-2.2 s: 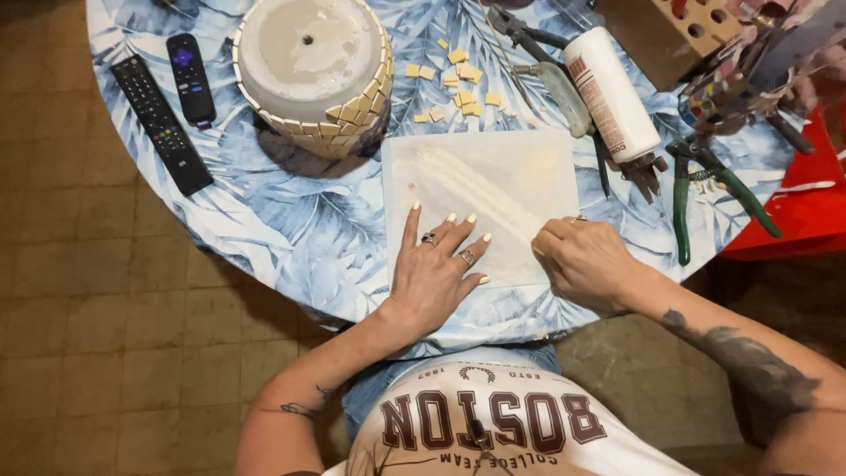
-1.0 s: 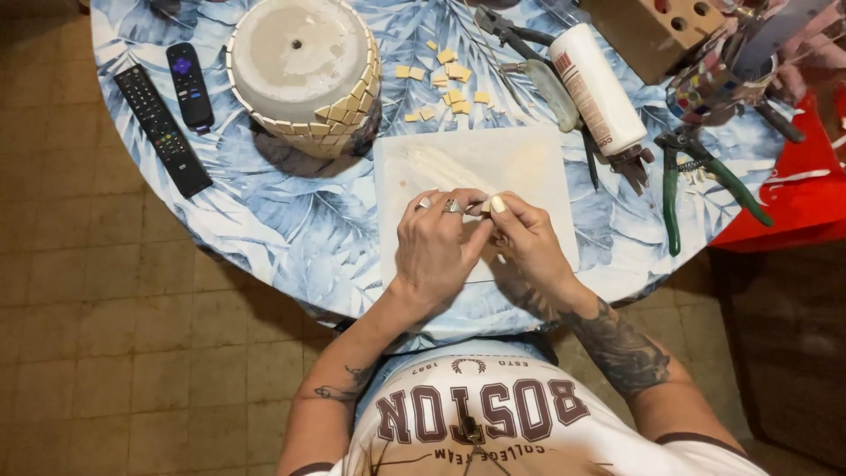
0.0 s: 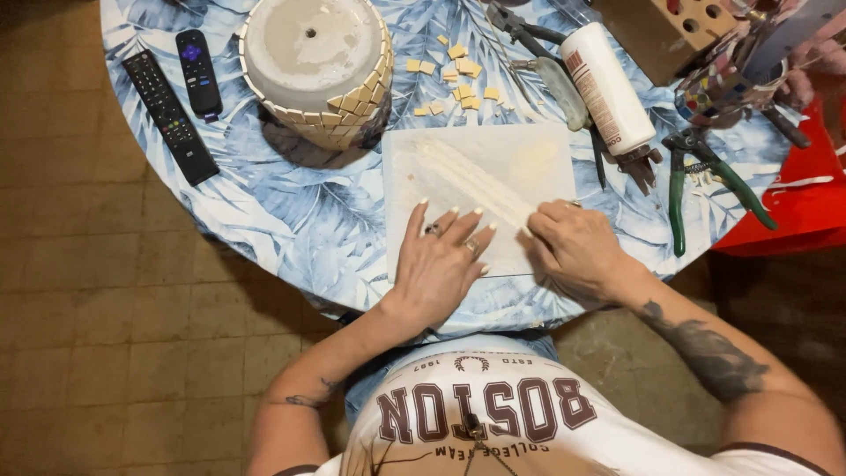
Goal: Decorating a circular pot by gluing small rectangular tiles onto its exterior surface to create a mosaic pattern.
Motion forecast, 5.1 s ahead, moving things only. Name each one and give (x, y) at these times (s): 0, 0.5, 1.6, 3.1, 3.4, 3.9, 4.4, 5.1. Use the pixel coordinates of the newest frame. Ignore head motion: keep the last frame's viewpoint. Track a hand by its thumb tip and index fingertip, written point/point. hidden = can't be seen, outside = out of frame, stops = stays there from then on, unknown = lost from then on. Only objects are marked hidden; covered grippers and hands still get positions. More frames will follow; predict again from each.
left hand: (486, 266)/(492, 232) (479, 271)/(485, 242) (480, 271)/(484, 241) (511, 237)/(501, 194) (499, 216)/(499, 202) (481, 271)/(487, 230) (482, 273)/(483, 239) (502, 305)/(483, 242)
right hand: (526, 236)/(540, 238) (438, 163)/(449, 164) (488, 202)/(500, 207) (516, 203)/(516, 226) (506, 207)/(512, 243) (526, 225)/(530, 219) (418, 159)/(426, 160) (428, 160)/(438, 162)

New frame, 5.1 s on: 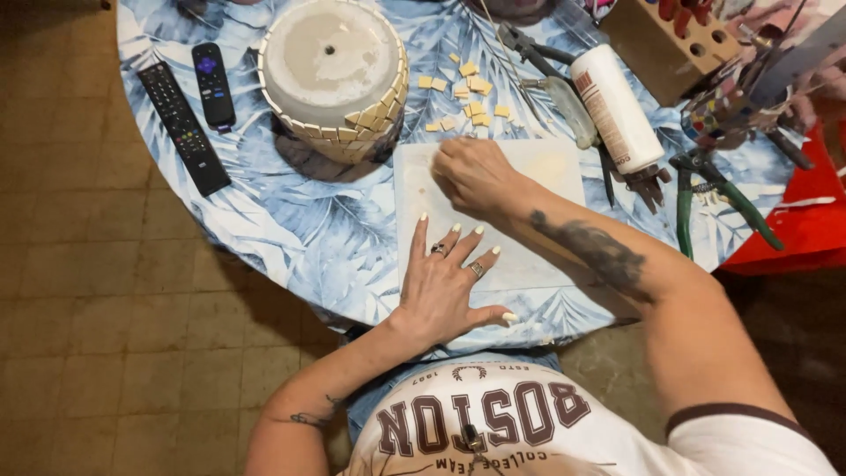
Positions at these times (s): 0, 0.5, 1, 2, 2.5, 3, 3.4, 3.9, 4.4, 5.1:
small yellow tile: hidden hidden hidden hidden hidden (517, 202) hidden hidden hidden (494, 214)
left hand: (516, 318)/(495, 254) (515, 326)/(495, 252) (513, 322)/(494, 249) (507, 302)/(495, 247) (518, 234)/(511, 190) (509, 217)/(515, 190) (510, 239)/(502, 215) (484, 264)/(491, 242) (505, 262)/(501, 218) (493, 227)/(492, 208)
right hand: (440, 172)/(449, 174) (473, 193)/(481, 198) (550, 237)/(558, 242) (460, 174)/(469, 177) (538, 194)/(532, 213) (523, 190)/(516, 218) (523, 209)/(521, 223) (435, 160)/(443, 158) (546, 230)/(551, 240) (505, 206)/(496, 236)

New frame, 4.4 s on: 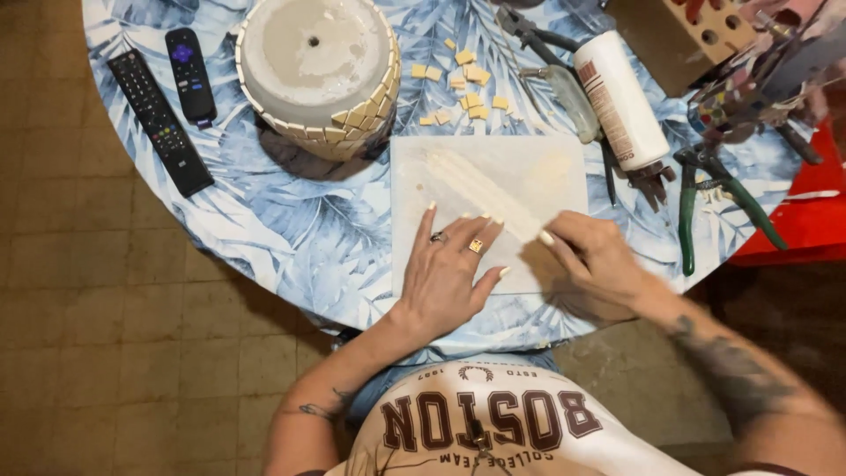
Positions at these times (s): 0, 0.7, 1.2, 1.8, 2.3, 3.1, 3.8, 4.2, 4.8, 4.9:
small yellow tile: hidden (492, 223) (496, 235) hidden hidden hidden (512, 223) (508, 242) (492, 238) (492, 237)
left hand: (502, 271)/(499, 225) (491, 236)/(490, 217) (490, 250)/(493, 216) (478, 284)/(488, 252) (481, 283)/(491, 251) (502, 269)/(505, 227) (500, 239)/(513, 206) (509, 249)/(502, 241) (485, 248)/(490, 237) (490, 248)/(486, 236)
right hand: (546, 237)/(551, 247) (504, 216)/(494, 247) (503, 232)/(496, 245) (452, 179)/(465, 182) (556, 257)/(565, 263) (551, 246)/(559, 258) (524, 218)/(517, 245) (523, 244)/(528, 249) (592, 138)/(654, 95) (615, 139)/(667, 141)

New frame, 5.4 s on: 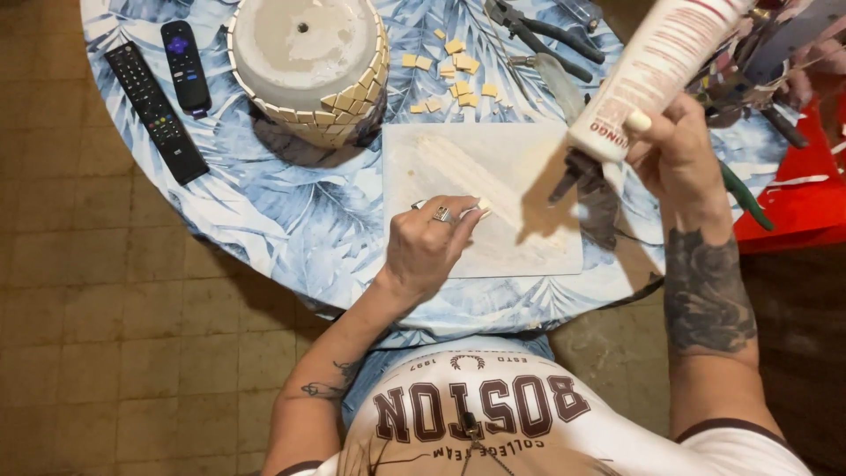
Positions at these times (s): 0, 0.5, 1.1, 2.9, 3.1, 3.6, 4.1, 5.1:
small yellow tile: (484, 205) (481, 206) (479, 206) (479, 207) (444, 195) (396, 171) (371, 158) (311, 110)
white glue tube with dark nozzle: (654, 73) (670, 105) (667, 113) (664, 95) (606, 87) (568, 100) stops
left hand: (482, 215)/(471, 216) (485, 215)/(473, 207) (482, 212)/(473, 210) (477, 217)/(472, 212) (444, 198)/(450, 202) (400, 177)/(418, 170) (377, 166)/(382, 168) (332, 176)/(319, 156)
right hand: (626, 118)/(620, 94) (593, 169)/(628, 99) (592, 172)/(633, 101) (590, 177)/(638, 102) (609, 142)/(642, 107) (411, 181)/(403, 166) (381, 161)/(374, 149) (324, 113)/(320, 98)

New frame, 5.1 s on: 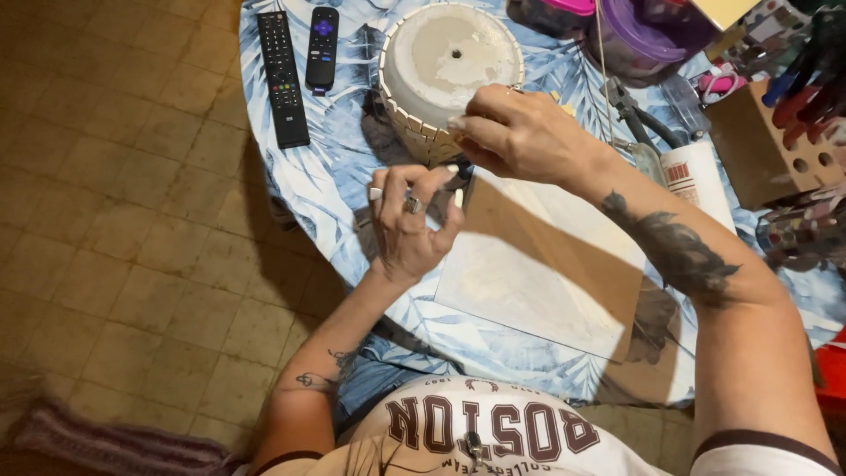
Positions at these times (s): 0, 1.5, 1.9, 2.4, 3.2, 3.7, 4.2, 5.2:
left hand: (451, 195)/(447, 174) (430, 171)/(418, 131) (427, 174)/(416, 135) (425, 174)/(419, 141) (424, 175)/(420, 144) (414, 174)/(409, 139) stops
right hand: (460, 136)/(462, 123) (457, 176)/(445, 146) (447, 171)/(444, 132) (449, 169)/(443, 131) (451, 166)/(443, 132) (451, 186)/(446, 153) (453, 170)/(447, 136) (457, 163)/(443, 132)

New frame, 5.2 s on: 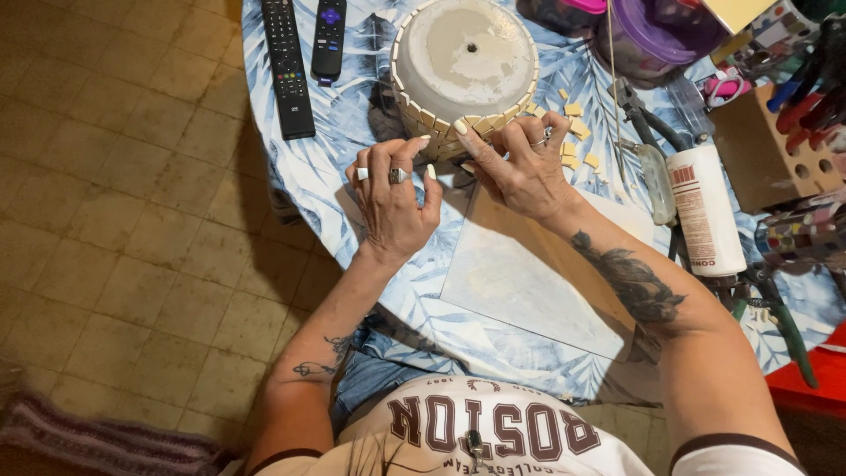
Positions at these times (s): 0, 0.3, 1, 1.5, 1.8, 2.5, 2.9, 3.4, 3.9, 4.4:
left hand: (425, 173)/(425, 140) (425, 174)/(425, 140) (425, 173)/(424, 140) (423, 171)/(417, 135) (353, 55)/(369, 20) (378, 35)/(410, 22) (369, 59)/(387, 36) (378, 83)/(379, 53) (453, 167)/(447, 125) (525, 230)/(544, 201)
right hand: (472, 161)/(459, 129) (472, 161)/(460, 129) (474, 165)/(458, 135) (476, 209)/(470, 195) (581, 58)/(563, 42) (549, 62)/(506, 48) (544, 32)/(491, 32) (525, 6)/(465, 23) (588, 87)/(576, 87) (594, 126)/(594, 119)

